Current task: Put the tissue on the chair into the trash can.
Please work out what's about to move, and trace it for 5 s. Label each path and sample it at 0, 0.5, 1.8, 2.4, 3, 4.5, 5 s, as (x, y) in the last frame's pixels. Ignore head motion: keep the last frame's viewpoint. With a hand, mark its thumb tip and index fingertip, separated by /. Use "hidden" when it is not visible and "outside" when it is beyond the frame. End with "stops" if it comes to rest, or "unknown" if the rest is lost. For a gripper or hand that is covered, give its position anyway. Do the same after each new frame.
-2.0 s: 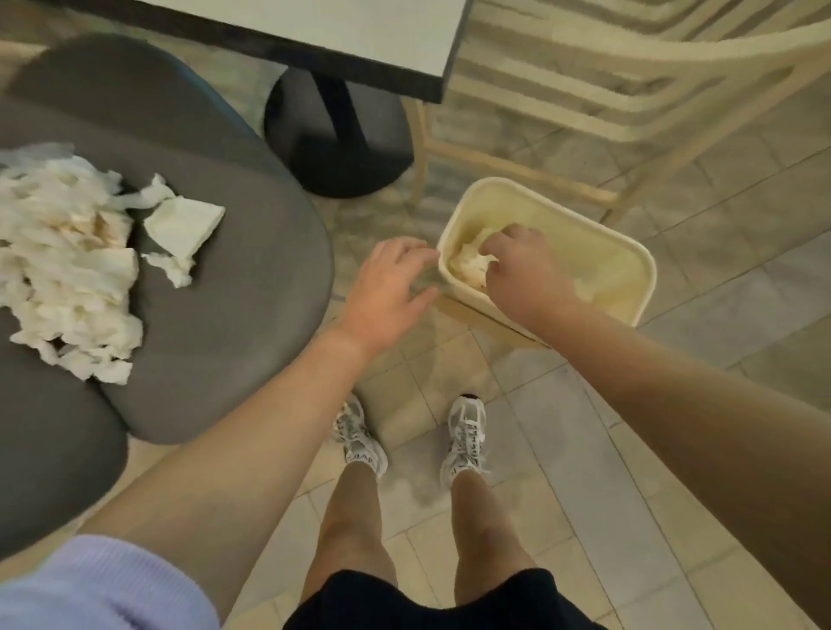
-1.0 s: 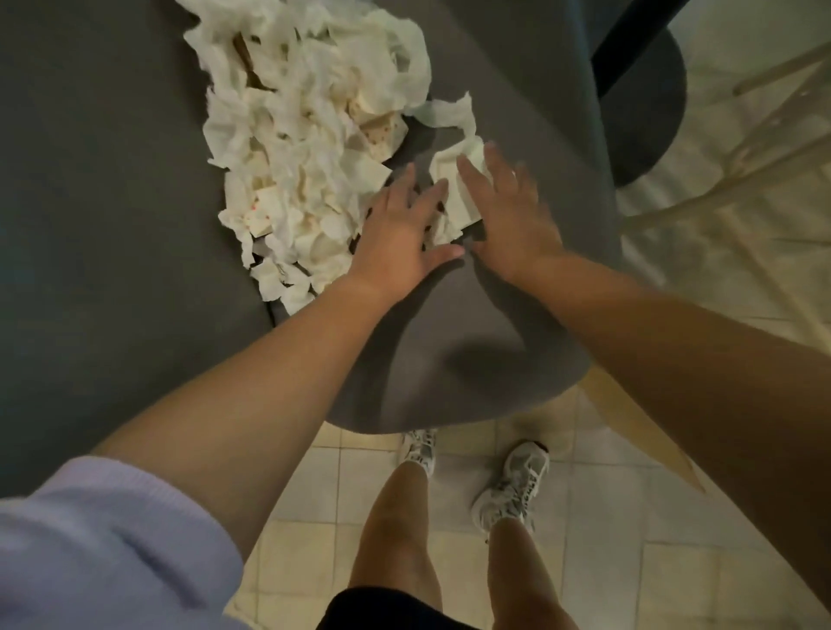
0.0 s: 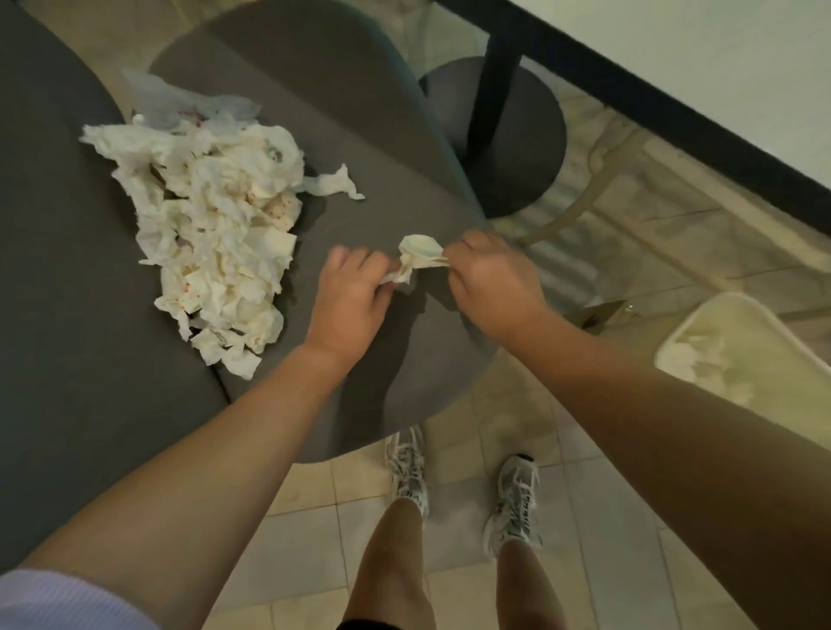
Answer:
folded white napkin: (423, 251) (745, 346) hidden hidden hidden hidden hidden
small tissue scrap: (397, 275) (689, 355) hidden hidden hidden hidden hidden
large crumpled white tissue: hidden hidden hidden (232, 299) (244, 290) (638, 315) (812, 382)
long crumpled white tissue: hidden hidden hidden (253, 252) (308, 240) (715, 339) outside
left hand: (385, 285)/(390, 270) (662, 357)/(686, 336) (408, 356)/(413, 339) (281, 326)/(236, 277) (267, 328)/(269, 305) (600, 353)/(606, 339) (759, 401)/(768, 392)
right hand: (461, 279)/(459, 269) (779, 396)/(756, 367) (486, 354)/(466, 313) (283, 288)/(250, 261) (305, 275)/(276, 246) (718, 379)/(692, 340) outside/(815, 432)

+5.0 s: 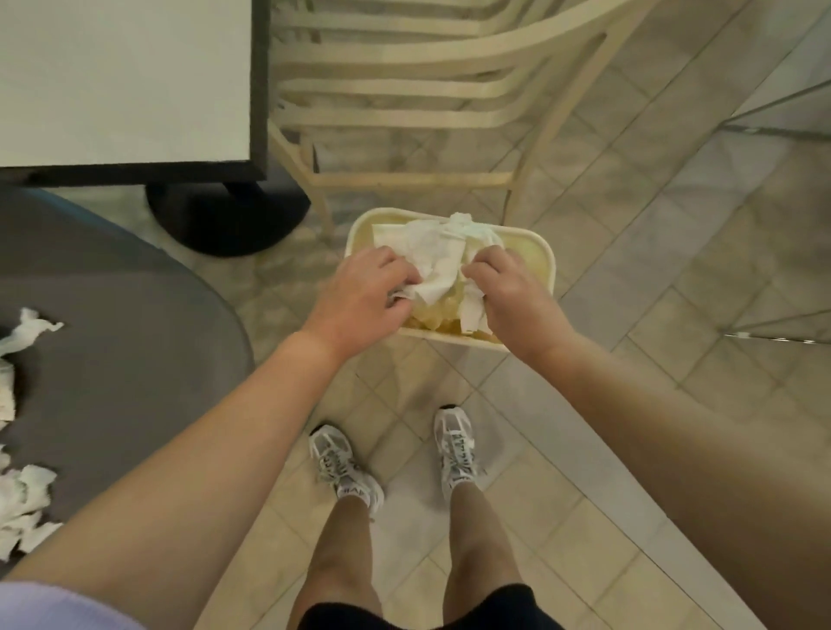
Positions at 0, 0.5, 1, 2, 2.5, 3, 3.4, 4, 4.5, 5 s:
large crumpled white tissue: (418, 256) (427, 284) hidden hidden hidden hidden hidden hidden hidden hidden
long crumpled white tissue: (475, 270) (472, 292) hidden hidden hidden hidden hidden hidden hidden hidden
small white tissue wad: (23, 534) (23, 534) (23, 534) (12, 521) (44, 512) (56, 511) (75, 503) (70, 492) (134, 417) (383, 285)
small white tissue ball: (26, 488) (26, 488) (26, 488) (26, 488) (6, 483) outside outside (84, 467) (185, 393) (430, 285)
left hand: (404, 293)/(413, 279) (404, 291)/(417, 280) (296, 345)/(314, 318) (58, 511)/outside (24, 519)/(7, 512) (21, 516)/(32, 516) (28, 527)/(44, 506) (50, 504)/(47, 495) (125, 429)/(116, 416) (371, 301)/(370, 288)
right hand: (500, 293)/(474, 282) (490, 303)/(478, 285) (345, 322)/(356, 319) (49, 480)/outside (53, 483)/(27, 492) (53, 466)/(6, 487) (42, 464)/outside (101, 453)/(78, 464) (203, 384)/(166, 381) (449, 298)/(428, 270)

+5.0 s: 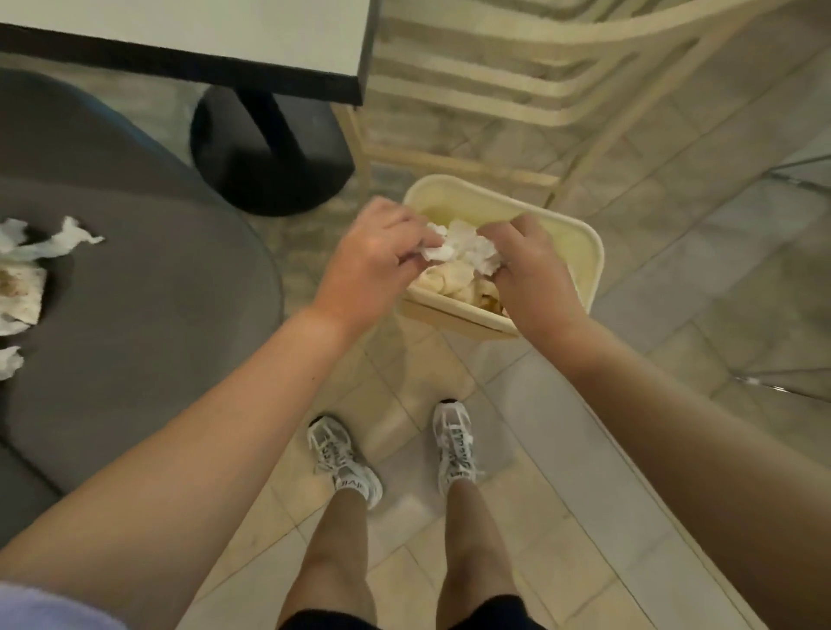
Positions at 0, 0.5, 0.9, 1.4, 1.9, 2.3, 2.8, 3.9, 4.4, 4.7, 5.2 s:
crushed dotted paper cup with tissue: (19, 294) (19, 294) (19, 294) (19, 294) (19, 294) (29, 255) (32, 274) (155, 341) (169, 307) (299, 290) (533, 287)
thin crumpled tissue piece: hidden hidden hidden hidden hidden outside (45, 241) (240, 345) (273, 269) (385, 245) (448, 268)
curved tissue strip: (62, 240) (62, 240) (62, 240) (62, 240) (76, 261) (87, 278) (100, 300) (85, 328) stops
square white tissue: hidden hidden hidden hidden hidden hidden (27, 208) (79, 269) stops
left hand: (426, 256)/(428, 243) (428, 262)/(443, 248) (213, 308)/(228, 291) (17, 377)/outside (33, 293)/outside (53, 268)/outside (33, 299)/(1, 275) (152, 372)/(122, 345) (168, 331)/(133, 298) (297, 308)/(281, 282) (483, 307)/(505, 256)
right hand: (499, 271)/(482, 240) (533, 277)/(499, 239) (323, 274)/(291, 252) (74, 304)/(36, 278) outside outside (72, 249)/(67, 242) (238, 327)/(223, 314) (293, 271)/(271, 248) (396, 285)/(397, 262) (545, 287)/(543, 275)

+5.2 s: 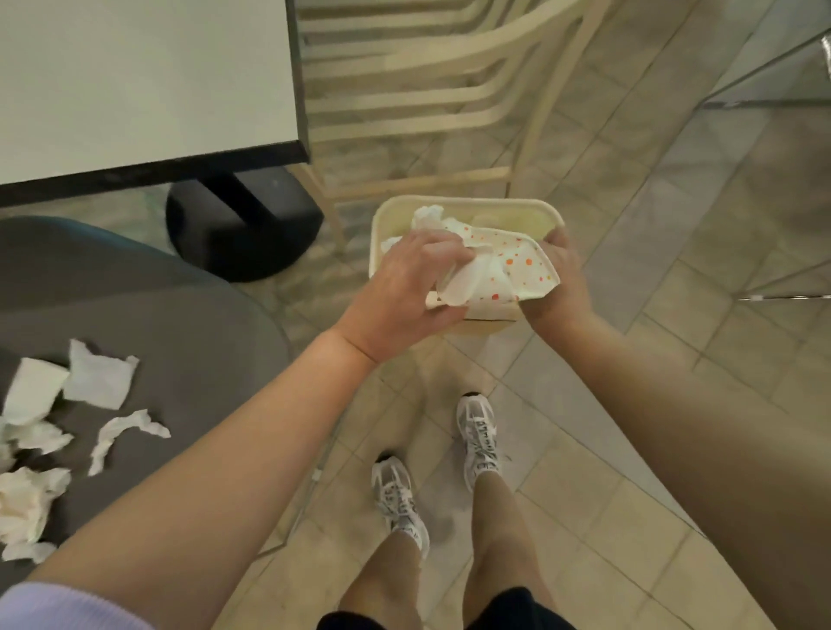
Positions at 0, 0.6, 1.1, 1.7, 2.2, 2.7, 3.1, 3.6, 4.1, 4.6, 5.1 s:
crushed dotted paper cup with tissue: (500, 269) (466, 257) (456, 273) (393, 270) stops
thin crumpled tissue piece: (429, 276) (486, 279) hidden hidden hidden hidden hidden hidden hidden hidden hidden
curved tissue strip: (125, 425) (125, 425) (125, 425) (125, 425) (125, 425) (125, 425) (97, 425) (63, 426) outside (46, 376) (134, 338)
square white tissue: (99, 377) (99, 377) (99, 377) (99, 377) (99, 377) (99, 377) (102, 392) (137, 378) (116, 369) (137, 362) (213, 315)
flattened white paper cup: (34, 391) (34, 391) (34, 391) (34, 391) (34, 391) (34, 391) (34, 391) (34, 391) (54, 371) (89, 370) (170, 322)
left hand: (464, 299)/(466, 249) (430, 266)/(433, 271) (438, 278)/(435, 281) (375, 261)/(393, 253) (167, 397)/(140, 368) (148, 404)/(118, 399) (85, 447)/(81, 421) (72, 438)/(57, 418) (10, 373)/(8, 380) (78, 376)/(37, 370) (168, 341)/(133, 333)
right hand: (517, 266)/(513, 257) (493, 280)/(494, 262) (485, 291)/(488, 275) (413, 253)/(413, 254) (168, 364)/(167, 332) (103, 392)/(84, 364) (108, 406)/(95, 392) (133, 376)/(127, 373) (104, 372)/(102, 361) (125, 365)/(118, 352) (215, 313)/(193, 297)

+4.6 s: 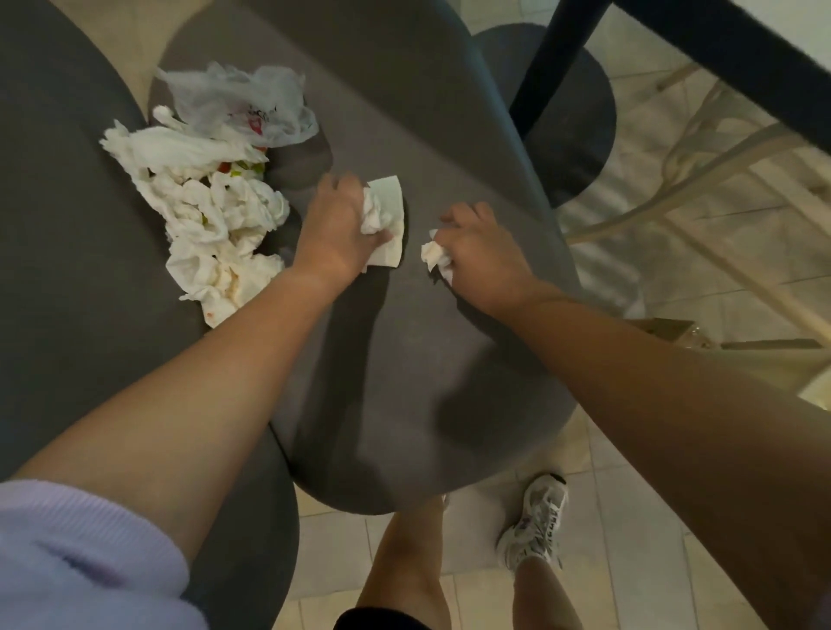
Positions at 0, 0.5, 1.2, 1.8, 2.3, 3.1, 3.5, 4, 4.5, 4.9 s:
curved tissue strip: (374, 212) (578, 310) outside hidden hidden hidden hidden hidden hidden hidden
square white tissue: (436, 257) (617, 322) outside hidden hidden hidden hidden hidden hidden hidden
flattened white paper cup: (387, 223) (587, 299) outside (808, 429) stops
flattened orange-dotted paper cup: (234, 288) (234, 288) (234, 288) (234, 288) (234, 288) (234, 288) (266, 311) (306, 314) (411, 377) (415, 367)
twisted white tissue strip: hidden hidden hidden hidden hidden hidden hidden (265, 262) (365, 301) (381, 298)
knotted white tissue clump: hidden hidden hidden hidden hidden hidden (259, 208) (288, 217) (360, 249) (379, 242)
left hand: (388, 231)/(358, 191) (586, 329)/(575, 297) outside outside (708, 433)/(716, 395) (249, 361)/(236, 293) (240, 314)/(235, 258) (266, 325)/(283, 294) (392, 372)/(393, 353) (397, 359)/(396, 347)
right hand: (441, 261)/(437, 237) (654, 341)/(640, 299) outside outside (796, 456)/(774, 423) (328, 324)/(308, 271) (291, 314)/(240, 274) (339, 295)/(303, 273) (442, 301)/(434, 283) (464, 307)/(438, 263)

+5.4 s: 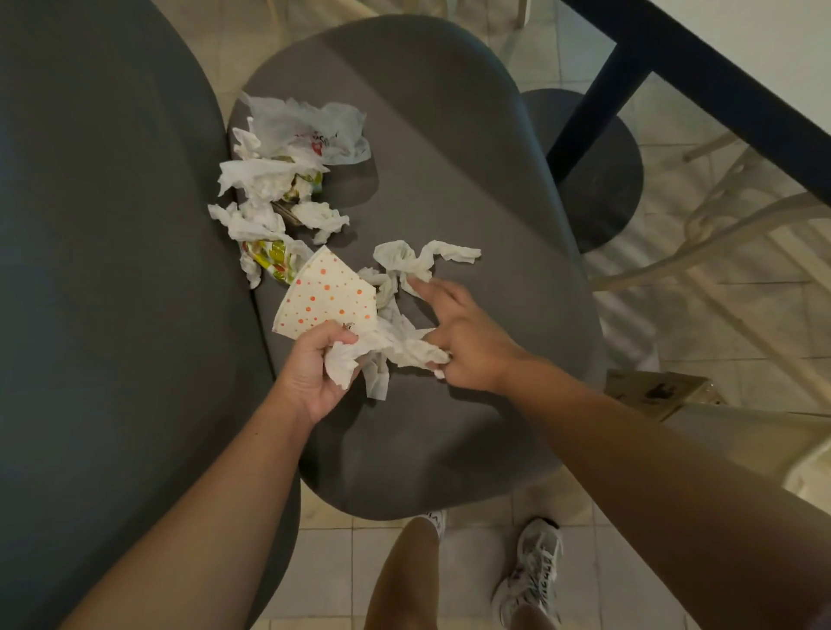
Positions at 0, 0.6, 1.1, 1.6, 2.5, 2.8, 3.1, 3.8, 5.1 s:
flattened orange-dotted paper cup: (325, 297) (344, 284) (465, 297) (563, 362) (567, 384) (583, 389) (580, 393) outside (779, 526)
twisted white tissue strip: (379, 353) (385, 344) (366, 314) (404, 352) (404, 352) (422, 347) (468, 406) (736, 455) (762, 502)
left hand: (361, 339)/(356, 324) (380, 319)/(362, 295) (430, 317)/(426, 312) (510, 379)/(537, 336) (460, 388)/(475, 353) (446, 400)/(438, 348) (447, 407)/(462, 395) (701, 442)/(732, 438) (787, 476)/(766, 457)
right hand: (429, 361)/(434, 366) (427, 309)/(417, 292) (452, 322)/(425, 295) (539, 338)/(521, 332) (552, 377)/(553, 361) (572, 384)/(574, 369) (569, 385)/(575, 376) outside/(819, 465) (801, 539)/(808, 470)

